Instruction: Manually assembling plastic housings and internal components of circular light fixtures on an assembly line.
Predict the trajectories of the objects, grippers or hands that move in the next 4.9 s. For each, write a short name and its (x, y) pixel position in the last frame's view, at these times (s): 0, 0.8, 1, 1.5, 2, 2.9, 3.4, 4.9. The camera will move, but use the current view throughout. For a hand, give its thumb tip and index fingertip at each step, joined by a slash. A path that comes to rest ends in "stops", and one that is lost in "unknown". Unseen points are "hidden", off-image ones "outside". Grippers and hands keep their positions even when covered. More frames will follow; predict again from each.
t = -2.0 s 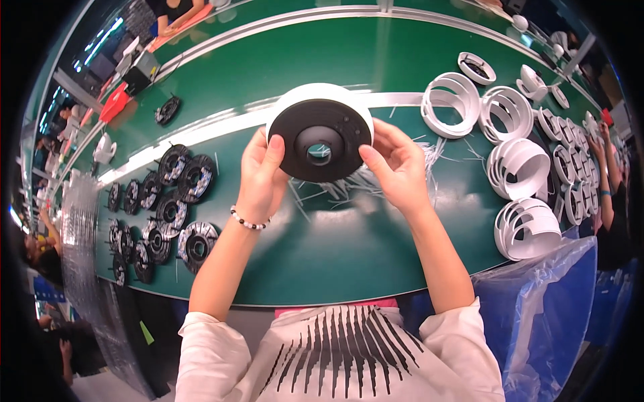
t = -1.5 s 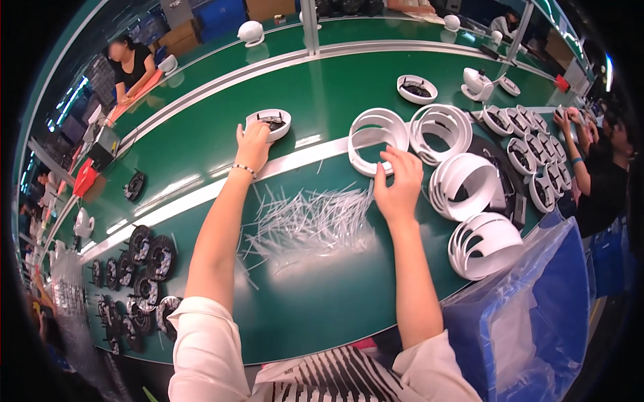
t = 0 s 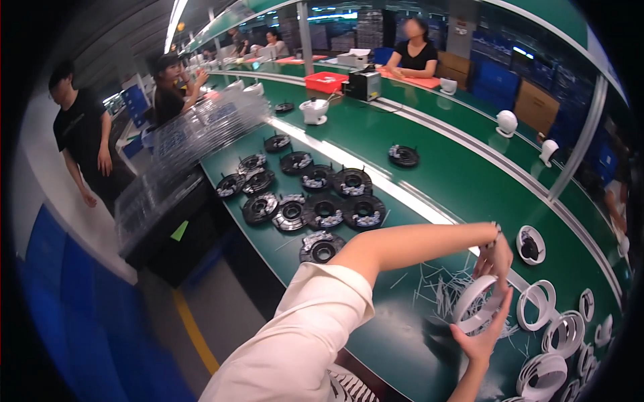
white plastic housing ring: (477, 304) (495, 300) (494, 298) (497, 297) (496, 297) (445, 282) (432, 283) (422, 280)
black disc with circuit board: (404, 156) (404, 156) (433, 166) (444, 173) (470, 184) (437, 289) (427, 284) (421, 282)
left hand: (503, 292)/(488, 288) (407, 159)/(398, 149) (410, 162)/(396, 158) (420, 158)/(413, 149) (440, 178)/(438, 167) (425, 251)/(451, 280) (425, 254)/(445, 274) (414, 239)/(445, 271)
right hand: (453, 327)/(511, 289) (462, 325)/(528, 298) (461, 323)/(527, 296) (460, 322)/(528, 298) (458, 321)/(525, 295) (418, 307)/(474, 273) (406, 318)/(463, 271) (400, 319)/(450, 265)

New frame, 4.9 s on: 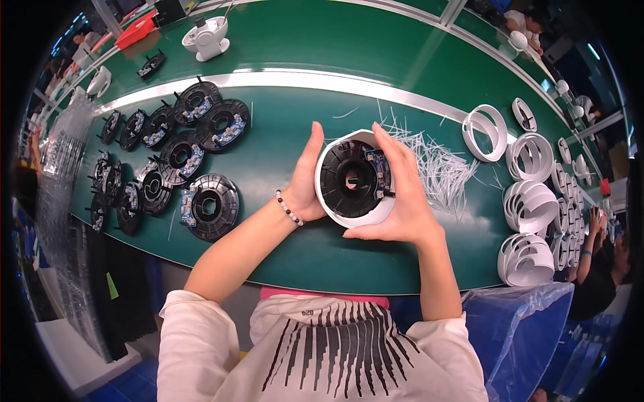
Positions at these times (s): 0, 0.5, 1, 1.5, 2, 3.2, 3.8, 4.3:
white plastic housing ring: (355, 179) (344, 168) (343, 169) (350, 169) (385, 59) (513, 108) stops
black disc with circuit board: (353, 179) (342, 167) (343, 163) (366, 105) (384, 60) (513, 108) stops
white plastic housing ring: (486, 131) (486, 131) (486, 131) (486, 131) (481, 125) (376, 243) (407, 174) (362, 165)
black disc with circuit board: (223, 125) (223, 125) (223, 125) (223, 125) (223, 125) (239, 114) (335, 159) (350, 167)
left hand: (309, 120)/(374, 140) (326, 144)/(363, 140) (320, 126)/(354, 142) (332, 141)/(366, 157) (373, 48)/(364, 47) (244, 107)/(249, 78) (329, 129)/(331, 130) (309, 125)/(356, 133)
right hand: (352, 229)/(380, 132) (332, 207)/(389, 131) (379, 184)/(386, 160) (379, 194)/(399, 153) (464, 143)/(472, 135) (346, 282)/(357, 273) (390, 196)/(433, 139) (342, 215)/(400, 123)

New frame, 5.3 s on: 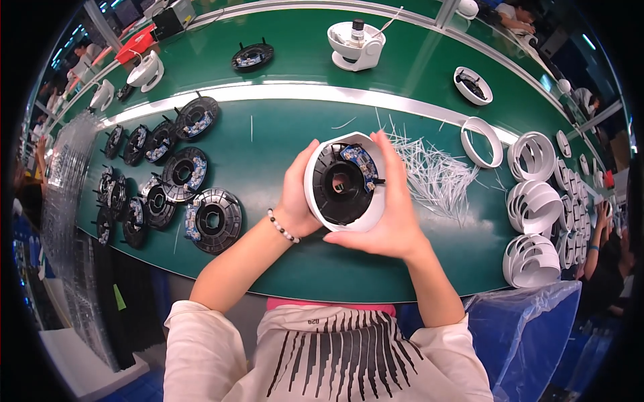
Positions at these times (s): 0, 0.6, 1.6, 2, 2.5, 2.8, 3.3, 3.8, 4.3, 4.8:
white plastic housing ring: (346, 184) (342, 201) (330, 183) (338, 181) (312, 72) (280, 53) (305, 38) stops
black disc with circuit board: (343, 184) (342, 201) (327, 181) (319, 129) (310, 73) (280, 50) (305, 38) stops
white plastic housing ring: (481, 143) (481, 143) (481, 143) (481, 143) (481, 143) (482, 144) (459, 149) (365, 228) (366, 235) (442, 145)
black disc with circuit board: (253, 57) (253, 57) (253, 57) (253, 57) (253, 57) (253, 57) (253, 57) (375, 61) (307, 129) (326, 142)
left hand: (314, 140)/(356, 144) (304, 141)/(363, 162) (301, 142)/(341, 152) (310, 151)/(348, 161) (269, 62)/(282, 63) (248, 51)/(253, 48) (325, 24)/(332, 11) (365, 60)/(360, 52) (338, 103)/(337, 85) (312, 132)/(305, 113)
right hand: (332, 235)/(385, 133) (345, 253)/(358, 150) (356, 205)/(349, 185) (357, 202)/(364, 176) (425, 158)/(442, 132) (471, 168)/(476, 157) (431, 188)/(440, 186) (352, 272)/(351, 263) (380, 283)/(352, 202) (410, 166)/(474, 125)

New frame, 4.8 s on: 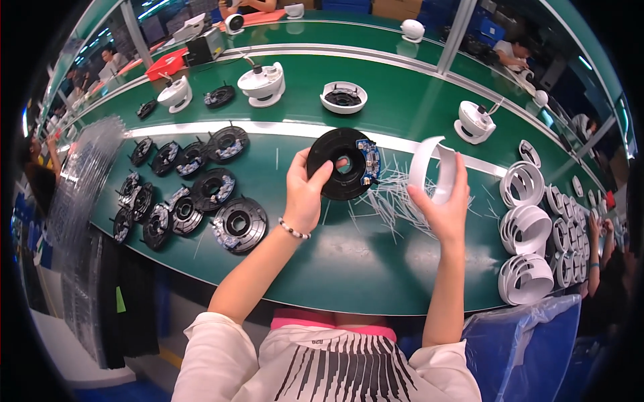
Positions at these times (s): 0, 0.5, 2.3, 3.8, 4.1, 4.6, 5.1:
white plastic housing ring: (433, 174) (372, 196) (347, 205) (457, 122) (475, 126) (522, 142) (522, 142)
black disc with circuit board: (343, 164) (358, 198) (347, 207) (458, 123) (475, 127) (522, 142) (522, 142)
white plastic housing ring: (533, 280) (533, 280) (533, 280) (533, 280) (533, 280) (533, 286) (476, 209)
left hand: (330, 162)/(324, 147) (325, 173)/(367, 177) (321, 177)/(354, 176) (460, 111)/(444, 103) (553, 166)/(560, 160) (537, 275)/(550, 272) (487, 171)/(494, 169)
right hand: (407, 192)/(460, 156) (354, 232)/(403, 168) (335, 249)/(375, 172) (468, 191)/(478, 187) (453, 197)/(460, 209) (451, 196)/(456, 204) (468, 192)/(471, 187)

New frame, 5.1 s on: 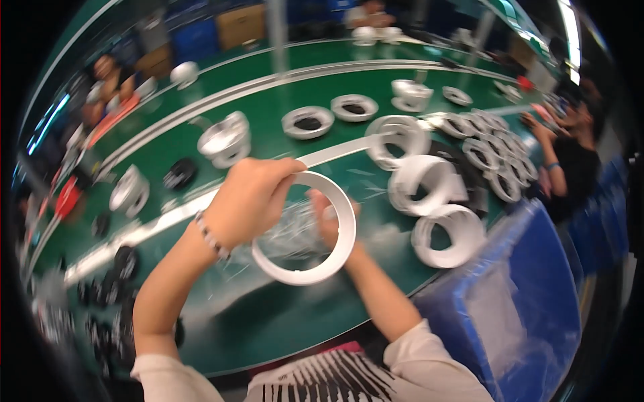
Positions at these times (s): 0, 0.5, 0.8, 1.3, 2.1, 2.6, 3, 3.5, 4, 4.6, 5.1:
white plastic housing ring: (303, 228) (252, 268) (258, 250) (267, 235) (203, 242) (214, 250) (216, 272) (197, 273) (206, 277) (192, 273) (205, 276)
black disc with circuit board: (180, 175) (180, 175) (180, 175) (209, 167) (191, 246) (188, 269) (208, 274) (190, 276) (198, 279) (188, 276) (199, 273)
left hand: (289, 183)/(299, 174) (252, 237)/(262, 222) (266, 219)/(273, 180) (205, 164)/(193, 156) (216, 268)/(208, 235) (174, 258)/(198, 235) (189, 265)/(220, 240) (175, 252)/(216, 235) (180, 268)/(220, 248) (179, 254)/(204, 240) (191, 256)/(217, 256)
right hand: (313, 200)/(314, 193) (270, 313)/(250, 223) (269, 284)/(266, 205) (276, 273)/(284, 192) (210, 267)/(249, 195) (225, 269)/(253, 205) (235, 304)/(239, 224) (227, 307)/(212, 223) (230, 312)/(220, 229) (216, 310)/(213, 233) (233, 283)/(221, 257)

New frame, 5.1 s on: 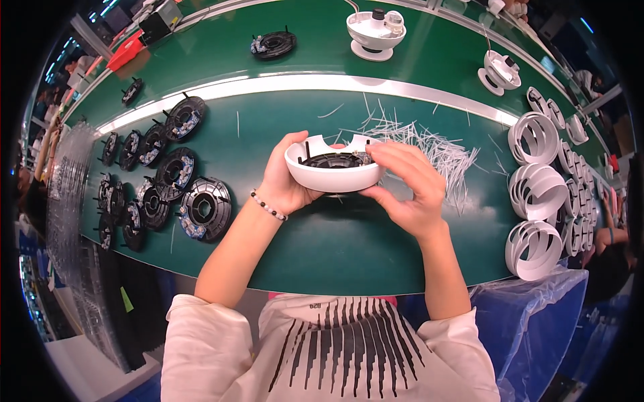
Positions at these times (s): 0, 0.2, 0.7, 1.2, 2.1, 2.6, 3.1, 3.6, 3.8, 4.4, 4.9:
white plastic housing ring: (335, 167) (336, 155) (223, 38) (210, 55) (254, 41) stops
black disc with circuit board: (335, 161) (337, 149) (221, 37) (209, 56) (254, 41) stops
white plastic housing ring: (537, 250) (537, 250) (537, 250) (541, 251) (402, 248) (348, 237) (400, 141) (317, 161) (329, 155) (305, 172) (297, 159)
black disc with circuit board: (273, 45) (273, 45) (273, 45) (273, 45) (342, 53) (308, 82) (309, 108) (314, 162) (310, 165) (311, 170) (305, 154)
left hand: (303, 131)/(342, 146) (302, 123)/(344, 138) (196, 43)/(209, 44) (181, 43)/(178, 52) (340, 39)/(330, 31) (282, 75)/(285, 69) (301, 134)/(281, 103) (273, 119)/(326, 124) (282, 122)/(330, 125) (255, 135)/(325, 134) (258, 141)/(298, 117)
right hand: (362, 189)/(374, 154) (369, 174)/(382, 139) (492, 208)/(516, 190) (512, 249)/(540, 245) (360, 289)/(374, 273) (344, 281)/(334, 215) (384, 182)/(433, 103) (306, 215)/(360, 110) (317, 207)/(376, 106) (295, 221)/(344, 119) (286, 207)/(341, 117)

